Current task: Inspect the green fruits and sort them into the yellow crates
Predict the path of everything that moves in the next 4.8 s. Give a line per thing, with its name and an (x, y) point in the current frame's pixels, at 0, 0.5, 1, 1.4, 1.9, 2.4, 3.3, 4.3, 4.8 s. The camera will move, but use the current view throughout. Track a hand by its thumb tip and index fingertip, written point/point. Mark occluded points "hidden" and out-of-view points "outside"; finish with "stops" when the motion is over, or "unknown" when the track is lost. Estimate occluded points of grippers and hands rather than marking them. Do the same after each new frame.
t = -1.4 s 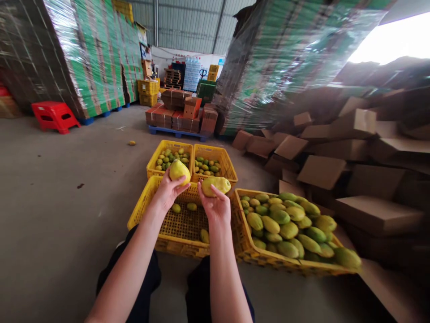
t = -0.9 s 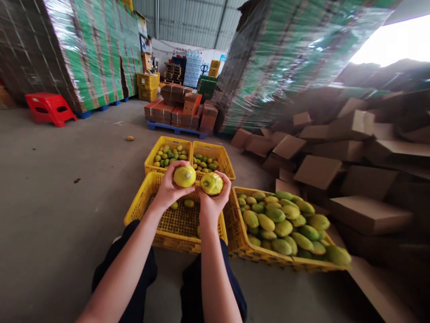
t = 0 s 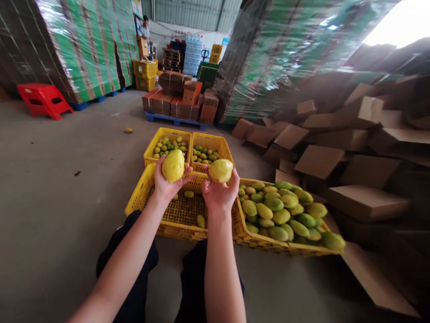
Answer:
smooth yellow papaya: (173, 165) (167, 169) (177, 175) (181, 176) (181, 175) (183, 177) (182, 168) (178, 173) (180, 170)
bumpy yellow-green papaya: (220, 170) (216, 179) (201, 178) (204, 180) (204, 179) (206, 181) (201, 172) (203, 177) (210, 178)
left hand: (166, 154)/(182, 155) (161, 158)/(167, 152) (172, 163)/(178, 158) (176, 163)/(182, 159) (178, 161)/(183, 160) (180, 163)/(183, 161) (174, 164)/(180, 156) (171, 161)/(179, 158) (171, 160)/(178, 162)
right hand: (231, 169)/(213, 164) (229, 173)/(225, 165) (211, 171)/(209, 165) (216, 173)/(214, 168) (216, 173)/(212, 168) (218, 174)/(215, 172) (210, 174)/(206, 166) (213, 171)/(206, 165) (221, 173)/(214, 169)

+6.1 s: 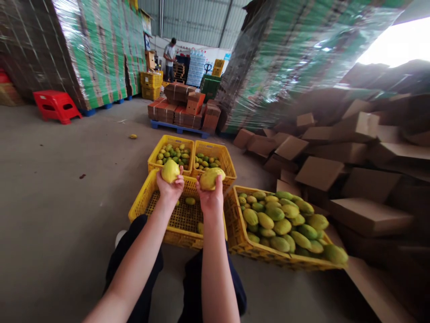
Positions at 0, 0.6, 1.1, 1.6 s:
smooth yellow papaya: (170, 171) (189, 170) (176, 171) (178, 182)
bumpy yellow-green papaya: (212, 179) (210, 179) (204, 182) (197, 185)
left hand: (163, 166)/(176, 161) (195, 174)/(190, 162) (170, 160)/(183, 159) (168, 172)/(177, 165)
right hand: (218, 174)/(213, 173) (203, 180)/(214, 174) (211, 176)/(207, 170) (209, 181)/(204, 175)

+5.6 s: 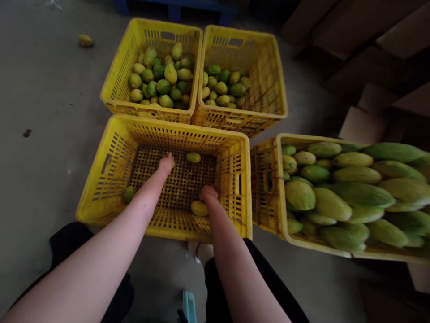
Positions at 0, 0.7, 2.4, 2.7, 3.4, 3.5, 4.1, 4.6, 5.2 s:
small smooth yellow-green papaya: (171, 161) (159, 105) hidden hidden hidden hidden hidden hidden hidden
left hand: (171, 166)/(175, 160) (171, 111)/(156, 113) unknown

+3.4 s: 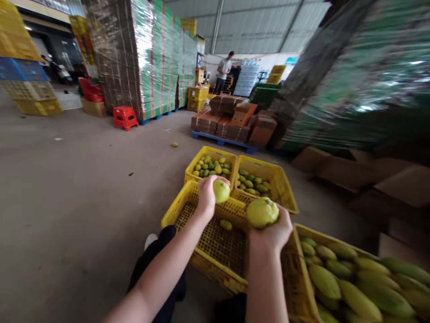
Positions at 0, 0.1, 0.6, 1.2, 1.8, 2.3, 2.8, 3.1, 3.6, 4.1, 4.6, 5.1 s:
small smooth yellow-green papaya: (220, 190) (221, 191) (228, 200) (228, 202) (239, 199) (220, 188) (221, 189) (218, 185) (219, 183) stops
ridged green papaya: (262, 212) (266, 213) (246, 210) (249, 210) (260, 203) (249, 202) (267, 204) (262, 208) (259, 199) (253, 201) (254, 203) (254, 196)
left hand: (217, 177)/(228, 185) (219, 178)/(230, 187) (225, 182)/(231, 182) (223, 184)/(233, 184) (248, 204)/(235, 187) (231, 183)/(219, 180) (216, 182)/(219, 175) (213, 170)/(229, 177) (215, 177)/(223, 173) (221, 175)/(228, 175) (215, 171)/(228, 175) (214, 181)/(219, 170)
right hand: (272, 203)/(269, 202) (274, 205)/(271, 205) (257, 199)/(249, 198) (264, 201)/(246, 195) (272, 201)/(267, 200) (257, 194)/(252, 194) (273, 209)/(271, 195) (268, 200)/(263, 198) (261, 202)/(259, 195) (267, 204)/(257, 193) (268, 200)/(257, 195) (261, 198)/(250, 191)

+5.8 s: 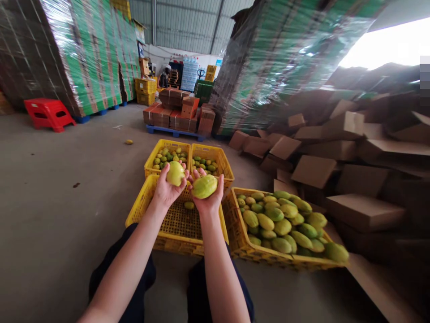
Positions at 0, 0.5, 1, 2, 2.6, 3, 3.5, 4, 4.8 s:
small smooth yellow-green papaya: (175, 173) (179, 182) (186, 184) (188, 185) (209, 194) (223, 204) (205, 192) (199, 193) (185, 187)
ridged green papaya: (204, 187) (206, 187) (202, 186) (206, 189) (224, 197) (238, 208) (212, 204) (195, 218) hidden
left hand: (169, 162)/(178, 161) (176, 167)/(182, 175) (189, 172)/(196, 177) (195, 177)/(198, 182) (213, 182)/(216, 190) (227, 191)/(228, 199) (207, 182)/(209, 187) (204, 189)/(204, 193) (183, 178)/(188, 176)
right hand: (221, 172)/(202, 170) (221, 174)/(204, 177) (211, 177)/(202, 175) (220, 184)/(204, 181) (241, 189)/(225, 195) (249, 194)/(240, 208) (222, 191)/(214, 204) (199, 200)/(200, 218) unknown

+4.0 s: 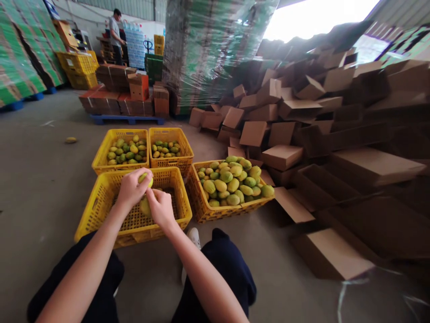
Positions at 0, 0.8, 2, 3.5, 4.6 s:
small smooth yellow-green papaya: (146, 179) (131, 177) (135, 167) (124, 166) (55, 181)
ridged green papaya: (146, 205) hidden (163, 174) (162, 170) (120, 172)
left hand: (150, 174)/(153, 177) (127, 168)/(133, 164) (127, 160)/(145, 160) (116, 159)/(130, 158) (38, 176)/(75, 167)

